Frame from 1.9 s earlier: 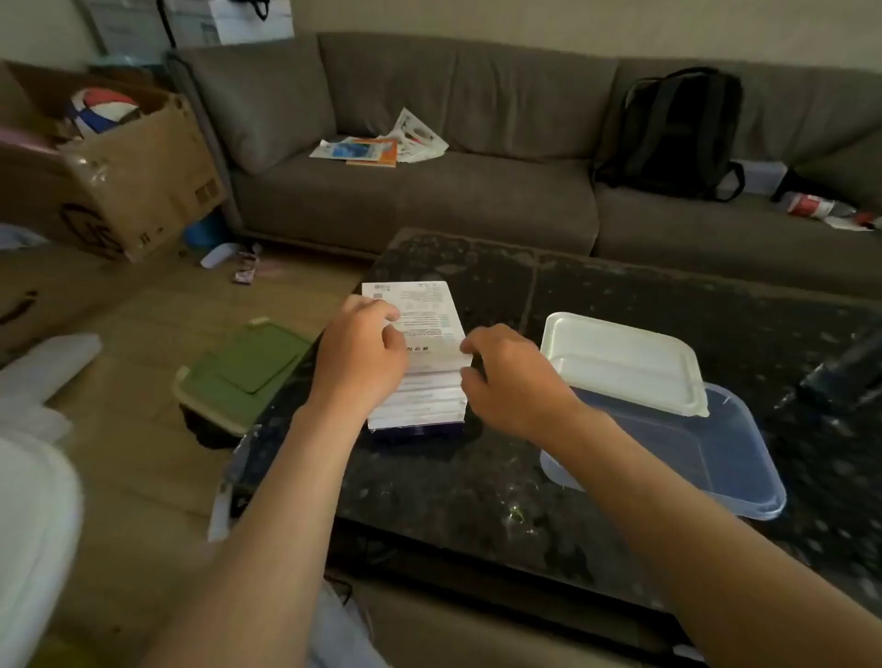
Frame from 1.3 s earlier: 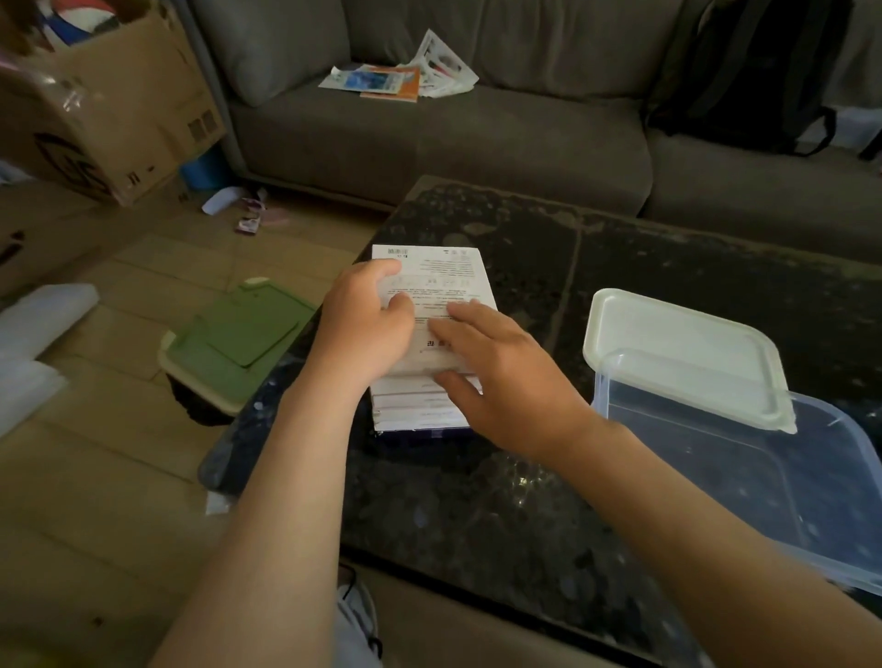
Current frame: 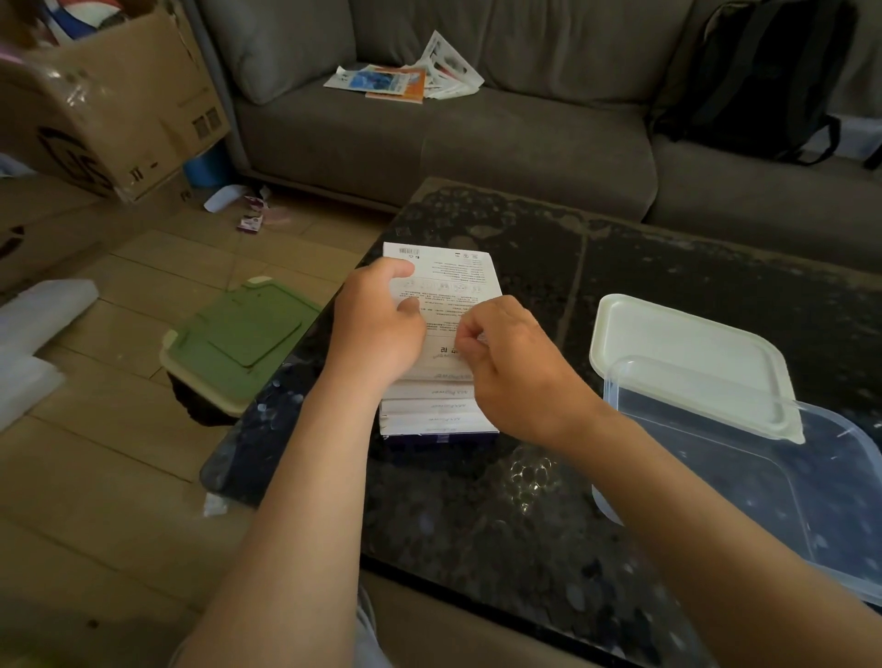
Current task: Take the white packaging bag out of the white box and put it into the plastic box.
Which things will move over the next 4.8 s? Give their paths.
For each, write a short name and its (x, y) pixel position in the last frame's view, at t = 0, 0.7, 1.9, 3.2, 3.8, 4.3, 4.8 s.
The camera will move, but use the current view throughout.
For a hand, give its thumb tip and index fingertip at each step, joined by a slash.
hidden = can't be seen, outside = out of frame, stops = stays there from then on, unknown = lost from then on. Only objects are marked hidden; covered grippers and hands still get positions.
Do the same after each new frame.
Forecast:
white cardboard box: (440, 310) (444, 304) (769, 349) (725, 465) (693, 460) (688, 454) (682, 453)
left hand: (406, 293)/(406, 258) (395, 284)/(410, 249) (764, 421)/(731, 317) (778, 596)/(763, 391) (758, 585)/(754, 395) (750, 577)/(739, 389) (747, 573)/(731, 390)
right hand: (462, 337)/(457, 344) (476, 369)/(476, 380) (870, 448)/(810, 393) (824, 517)/(771, 448) (771, 501)/(742, 446) (778, 517)/(743, 440) (766, 514)/(742, 446)

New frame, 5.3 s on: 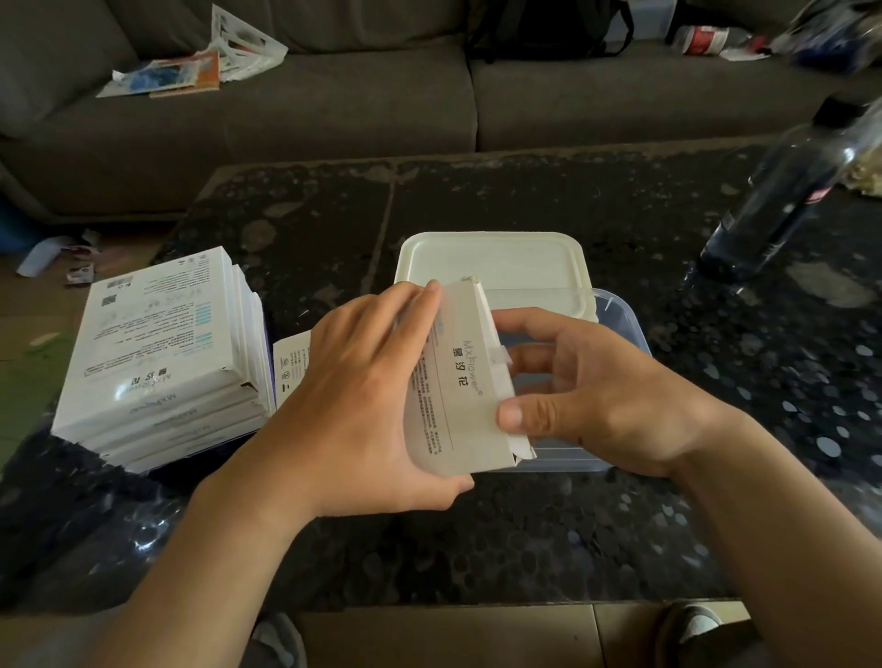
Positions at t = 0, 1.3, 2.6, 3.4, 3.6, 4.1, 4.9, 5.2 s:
white cardboard box: (405, 386) (407, 377) (386, 365) (379, 370) (390, 375) (390, 385) (383, 379) (373, 379)
left hand: (475, 490)/(441, 292) (484, 490)/(442, 281) (459, 457)/(411, 258) (459, 456)/(393, 248) (471, 472)/(422, 273) (486, 467)/(434, 296) (472, 462)/(416, 282) (462, 459)/(408, 281)
right hand: (496, 422)/(466, 334) (476, 361)/(468, 351) (479, 372)/(460, 330) (470, 404)/(450, 381) (489, 403)/(450, 386) (470, 379)/(470, 364) (470, 348)/(490, 361) (521, 311)/(520, 301)

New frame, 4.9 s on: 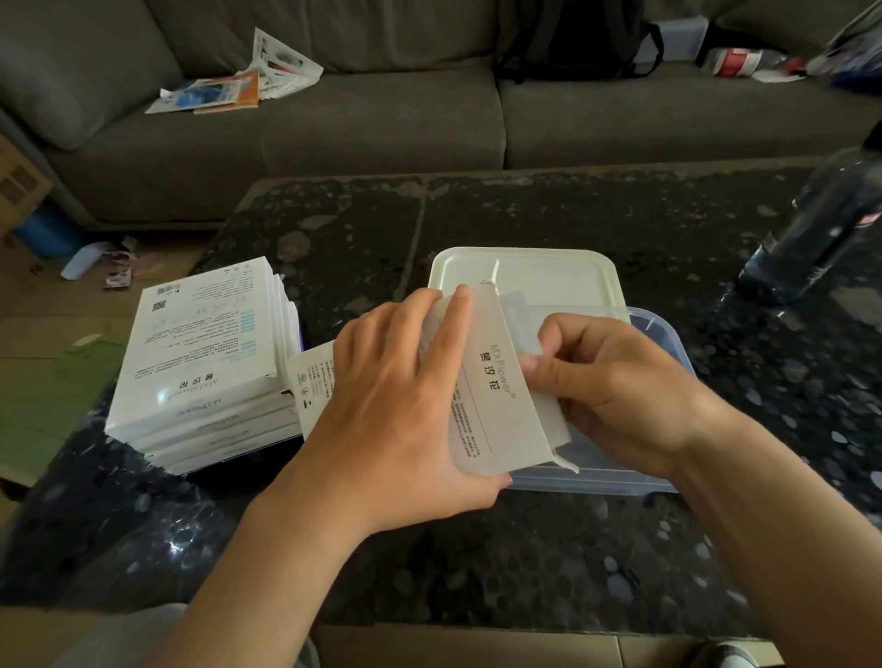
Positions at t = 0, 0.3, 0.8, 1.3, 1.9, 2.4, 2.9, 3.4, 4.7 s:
white cardboard box: (425, 393) (415, 392) (422, 395) (404, 389) (372, 405) (368, 431) (368, 446) (378, 451) (424, 419)
white sachet with teal label: (531, 361) (545, 361) (615, 307) (610, 330) (527, 397) (504, 416) (510, 420) (489, 422) (528, 471)
left hand: (513, 480)/(459, 298) (503, 477)/(451, 296) (502, 497)/(456, 284) (473, 468)/(430, 246) (414, 412)/(407, 274) (408, 397)/(428, 321) (429, 413)/(426, 330) (422, 414)/(433, 336) (500, 533)/(475, 306)
right hand: (515, 365)/(533, 378) (564, 329)/(562, 319) (673, 316)/(646, 270) (628, 285)/(629, 276) (545, 383)/(548, 300) (503, 456)/(489, 382) (524, 467)/(495, 385) (496, 467)/(466, 392) (480, 408)/(446, 403)

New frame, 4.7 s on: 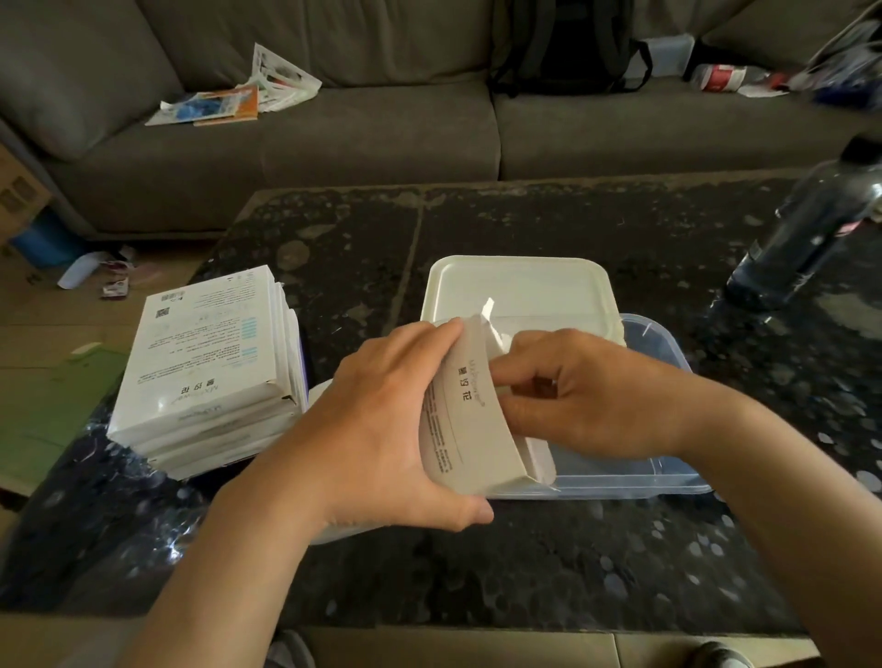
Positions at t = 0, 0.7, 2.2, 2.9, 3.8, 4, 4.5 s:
white sachet with teal label: hidden (502, 388) (617, 352) (588, 415) (589, 418) (590, 419) (597, 429)
left hand: (500, 530)/(474, 310) (492, 497)/(457, 309) (501, 481)/(450, 306) (502, 482)/(463, 317) (501, 484)/(454, 313) (502, 484)/(455, 313) (505, 491)/(456, 310)
right hand: (479, 409)/(446, 405) (483, 388)/(475, 338) (633, 285)/(627, 286) (584, 374)/(582, 335) (561, 474)/(567, 412) (560, 475)/(561, 402) (536, 368)/(544, 364)

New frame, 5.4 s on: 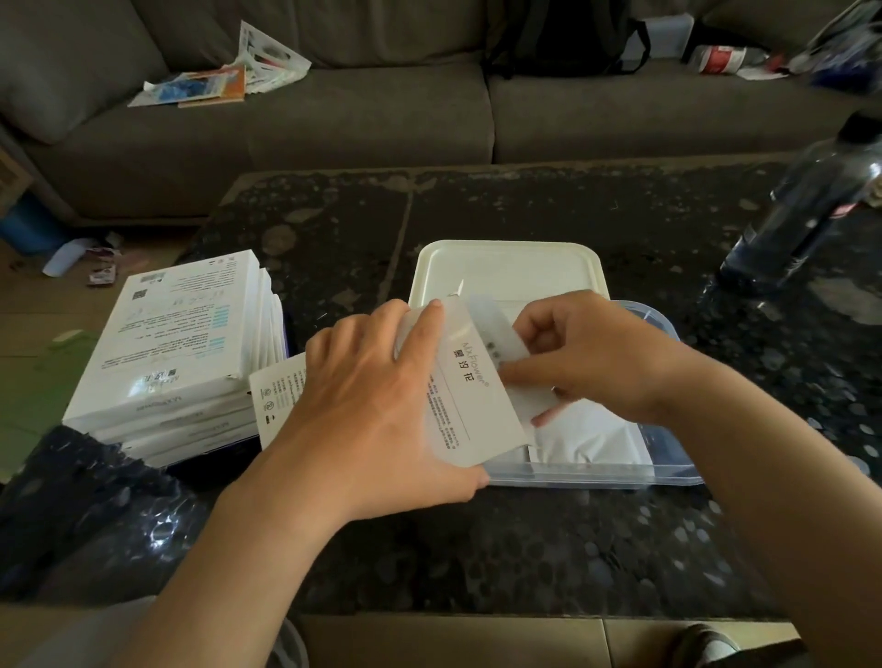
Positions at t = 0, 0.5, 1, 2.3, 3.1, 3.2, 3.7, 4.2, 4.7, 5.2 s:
white cardboard box: (400, 402) (391, 399) (391, 430) (370, 438) (388, 441) (388, 441) (381, 436) (419, 402) (417, 395) (406, 420)
white sachet with teal label: (507, 355) (547, 290) (568, 247) (479, 420) (486, 427) (487, 427) (496, 439) stops
white sachet with teal label: hidden hidden hidden hidden hidden hidden hidden hidden (524, 354) (553, 308)
left hand: (499, 475)/(444, 284) (491, 458)/(420, 278) (492, 475)/(431, 289) (450, 423)/(403, 335) (467, 443)/(417, 345) (467, 445)/(420, 351) (467, 451)/(418, 328) (521, 486)/(470, 285) (515, 477)/(459, 294) (504, 460)/(441, 303)
right hand: (499, 376)/(506, 367) (642, 274)/(594, 265) (653, 215)/(630, 202) (492, 448)/(469, 370) (490, 456)/(454, 382) (490, 456)/(454, 382) (501, 396)/(476, 361) (483, 379)/(503, 349) (493, 350)/(502, 333) (590, 272)/(566, 278)

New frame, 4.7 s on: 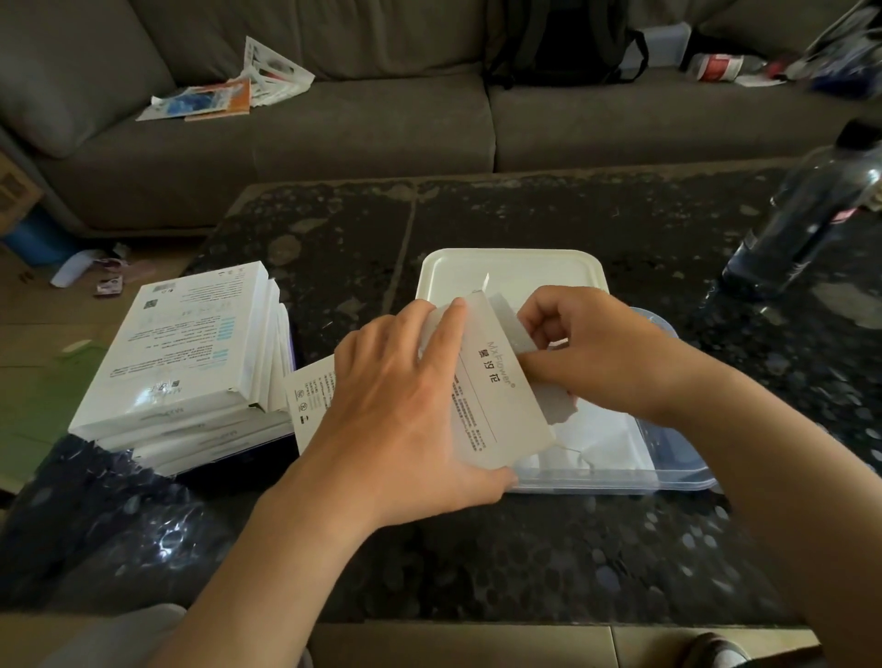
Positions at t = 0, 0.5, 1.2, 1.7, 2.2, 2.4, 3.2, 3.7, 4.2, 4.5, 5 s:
white cardboard box: (425, 402) (414, 427) (404, 440) (403, 439) (401, 438) (400, 438) (401, 441) (410, 427) (425, 407) (469, 407) (710, 282)
white sachet with teal label: (531, 361) (559, 316) (612, 268) (604, 359) (579, 409) (576, 408) (583, 412) (595, 430) stops
left hand: (523, 483)/(465, 302) (512, 466)/(447, 311) (496, 458)/(427, 318) (495, 459)/(426, 318) (492, 458)/(426, 319) (494, 460)/(429, 323) (492, 461)/(429, 325) (501, 478)/(443, 308) (519, 481)/(458, 289) (559, 510)/(537, 287) (632, 378)/(601, 286)
right hand: (499, 357)/(508, 340) (594, 280)/(570, 286) (627, 234)/(627, 238) (590, 285)/(586, 289) (586, 375)/(583, 333) (513, 445)/(509, 376) (528, 470)/(522, 383) (521, 349)/(504, 351) (531, 376)/(478, 384) (530, 356)/(487, 311) outside

